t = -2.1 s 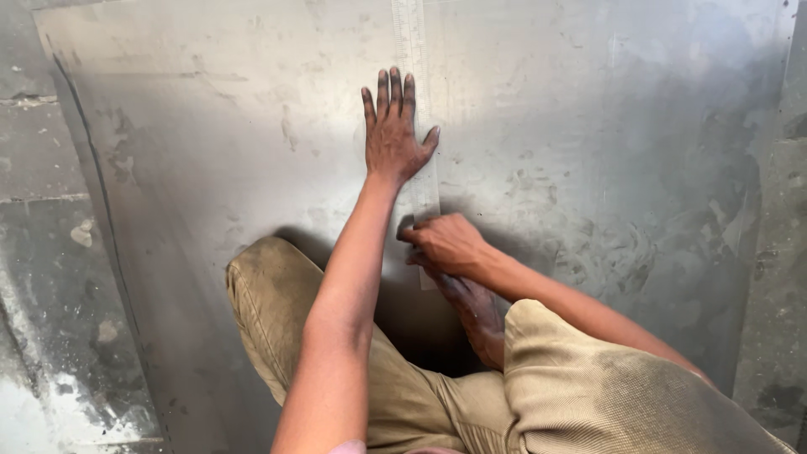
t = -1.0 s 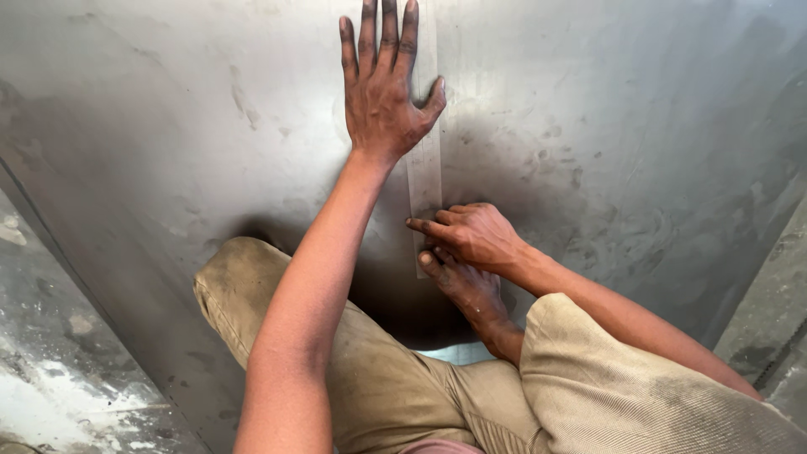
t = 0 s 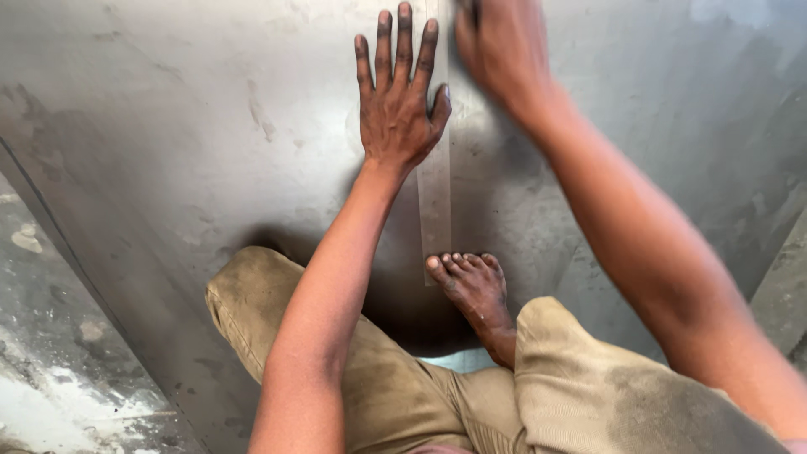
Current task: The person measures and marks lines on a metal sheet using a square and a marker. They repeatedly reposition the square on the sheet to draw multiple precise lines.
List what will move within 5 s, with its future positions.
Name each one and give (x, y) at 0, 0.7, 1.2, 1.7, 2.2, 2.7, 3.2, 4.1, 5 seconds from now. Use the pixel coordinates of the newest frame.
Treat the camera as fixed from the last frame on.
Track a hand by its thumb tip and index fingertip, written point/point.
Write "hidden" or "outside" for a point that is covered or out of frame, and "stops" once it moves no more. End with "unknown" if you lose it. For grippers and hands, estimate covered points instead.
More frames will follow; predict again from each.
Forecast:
steel L-shaped square: (426, 57) (432, 55) (472, 33) outside outside (622, 28) (622, 28) (632, 27) (621, 19)
small dark marker: (482, 154) (461, 242) (665, 201) hidden hidden hidden hidden hidden outside
left hand: (445, 84)/(434, 16) (449, 72)/(438, 0) (507, 94)/(491, 13) (643, 93)/(640, 11) (639, 68)/outside (628, 65)/outside (629, 61)/outside (633, 71)/outside (593, 139)/(619, 31)

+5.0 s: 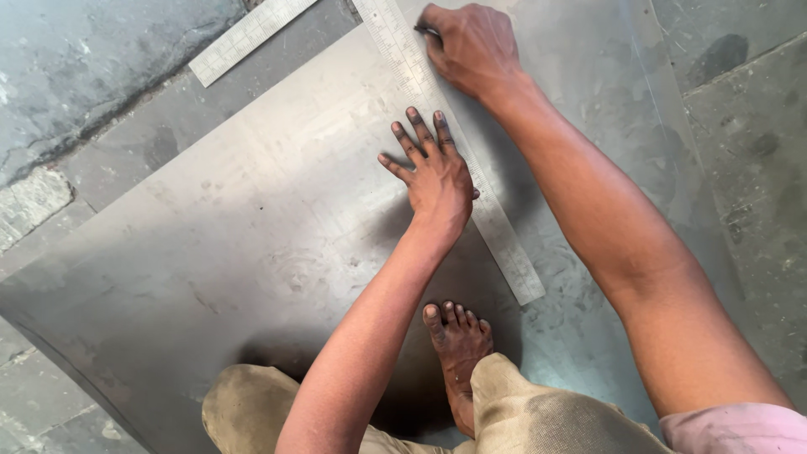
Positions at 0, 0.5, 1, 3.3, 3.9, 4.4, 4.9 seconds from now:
steel L-shaped square: (431, 107) (436, 102) (396, 126) (318, 117) (317, 122) (317, 128) (307, 129)
small dark marker: (422, 29) (544, 267) (477, 320) hidden hidden hidden hidden
left hand: (474, 194)/(434, 116) (476, 189)/(436, 110) (442, 233)/(401, 222) (239, 194)/(204, 173) (238, 194)/(203, 175) stops
right hand: (409, 18)/(407, 12) (543, 272)/(537, 255) (492, 315)/(488, 304) unknown

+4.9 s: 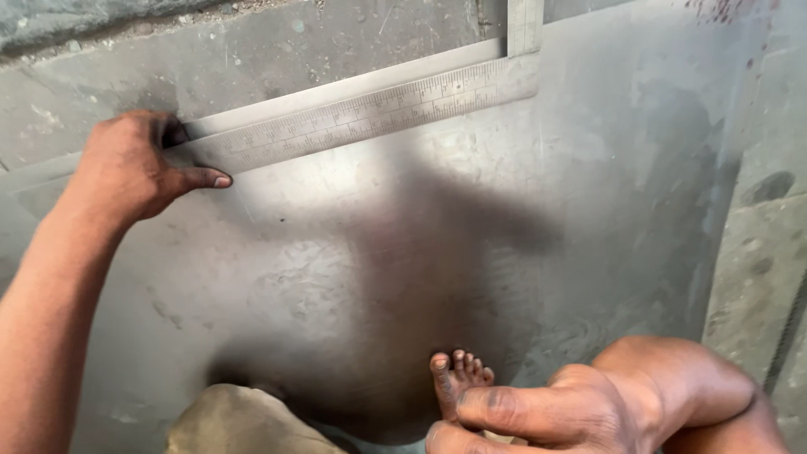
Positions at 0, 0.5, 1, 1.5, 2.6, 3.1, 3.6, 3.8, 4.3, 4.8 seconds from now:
small dark marker: hidden hidden (448, 178) (429, 132) (447, 127) (422, 132) (418, 131) (415, 133) (428, 130) (441, 127)
left hand: (225, 186)/(175, 147) (229, 185)/(182, 137) (220, 189)/(171, 152) (231, 182)/(186, 139) (233, 181)/(188, 133) (234, 179)/(190, 138) (235, 182)/(191, 138) (235, 182)/(191, 137) stops
right hand: (479, 413)/(460, 396) (456, 304)/(433, 297) (448, 189)/(447, 173) (428, 141)/(428, 123) (447, 136)/(447, 118) (420, 143)/(419, 126) (418, 140)/(417, 128) (414, 141)/(413, 128) (434, 204)/(431, 199) (441, 137)/(442, 121)

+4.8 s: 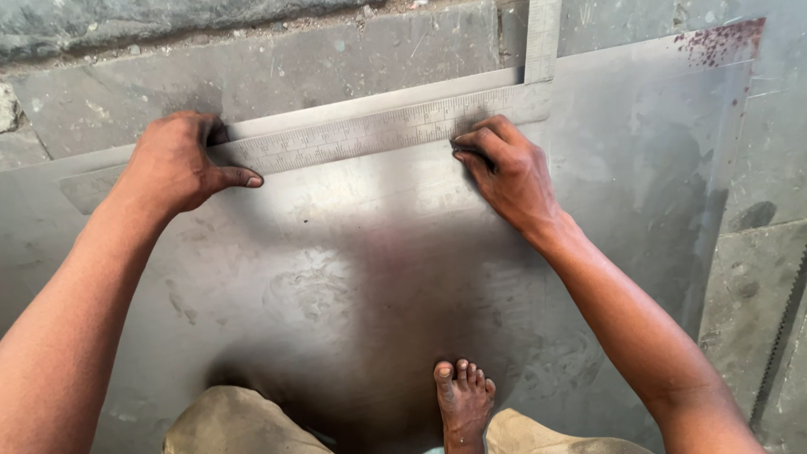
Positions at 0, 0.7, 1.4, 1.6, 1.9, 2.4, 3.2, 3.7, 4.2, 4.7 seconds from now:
steel L-shaped square: (353, 137) (355, 129) (272, 219) (272, 217) (274, 219) (261, 244) (270, 263) (267, 263) (268, 258) (239, 260)
small dark marker: (459, 148) (481, 168) (473, 129) (449, 97) (458, 184) (477, 172) (449, 125) (438, 189) (435, 189) (507, 48)
left hand: (258, 187)/(217, 140) (254, 183)/(229, 139) (195, 226)/(158, 241) (196, 228)/(159, 247) (198, 227)/(159, 242) (174, 250)/(141, 251) (193, 272)/(146, 303) (195, 268)/(153, 285) (205, 256)/(157, 269) (189, 296)/(137, 264)
right hand: (459, 156)/(460, 142) (480, 178)/(480, 170) (478, 147)/(473, 117) (465, 119)/(450, 87) (469, 193)/(453, 160) (479, 183)/(472, 168) (455, 144)/(451, 112) (449, 196)/(432, 167) (449, 199)/(432, 170) (518, 82)/(503, 32)

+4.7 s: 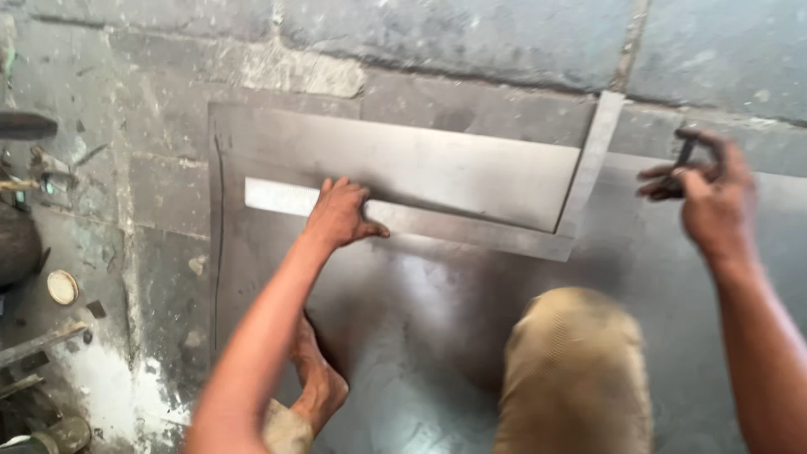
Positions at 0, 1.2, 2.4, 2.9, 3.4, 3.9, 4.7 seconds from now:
steel L-shaped square: (429, 223) (340, 170) (336, 167) stops
small dark marker: (685, 151) (484, 164) hidden hidden hidden (454, 214) hidden
left hand: (392, 232)/(369, 200) (239, 174)/(225, 140) (240, 168)/(224, 133) (235, 165)/(225, 141) (229, 165)/(214, 131) (228, 164)/(216, 131) (237, 164)/(225, 129)
right hand: (684, 176)/(685, 140) (457, 154)/(475, 148) (437, 212)/(468, 194) (436, 213)/(465, 194) (439, 214)/(467, 195) (446, 211)/(471, 198) (446, 206)/(473, 188)

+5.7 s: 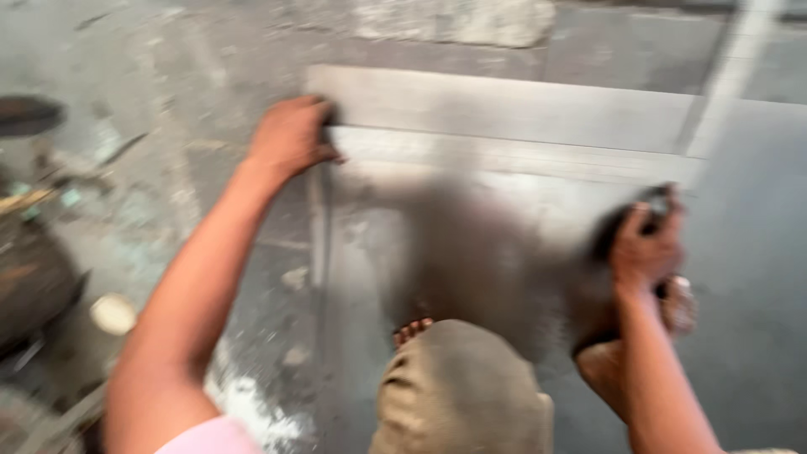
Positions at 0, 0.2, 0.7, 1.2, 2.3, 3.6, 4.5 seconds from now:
steel L-shaped square: (530, 158) (525, 155) (527, 158) (301, 109) (282, 141) (282, 139) (298, 183)
left hand: (339, 159)/(328, 122) (343, 163)/(326, 120) (341, 163)/(326, 123) (258, 130)/(228, 91) (246, 151)/(222, 118) (246, 153)/(225, 118) (285, 213)/(244, 215)
right hand: (644, 204)/(674, 179) (639, 202)/(671, 180) (686, 171)/(721, 144) (500, 139)/(516, 111) (436, 149)/(453, 131) outside/(786, 330) outside

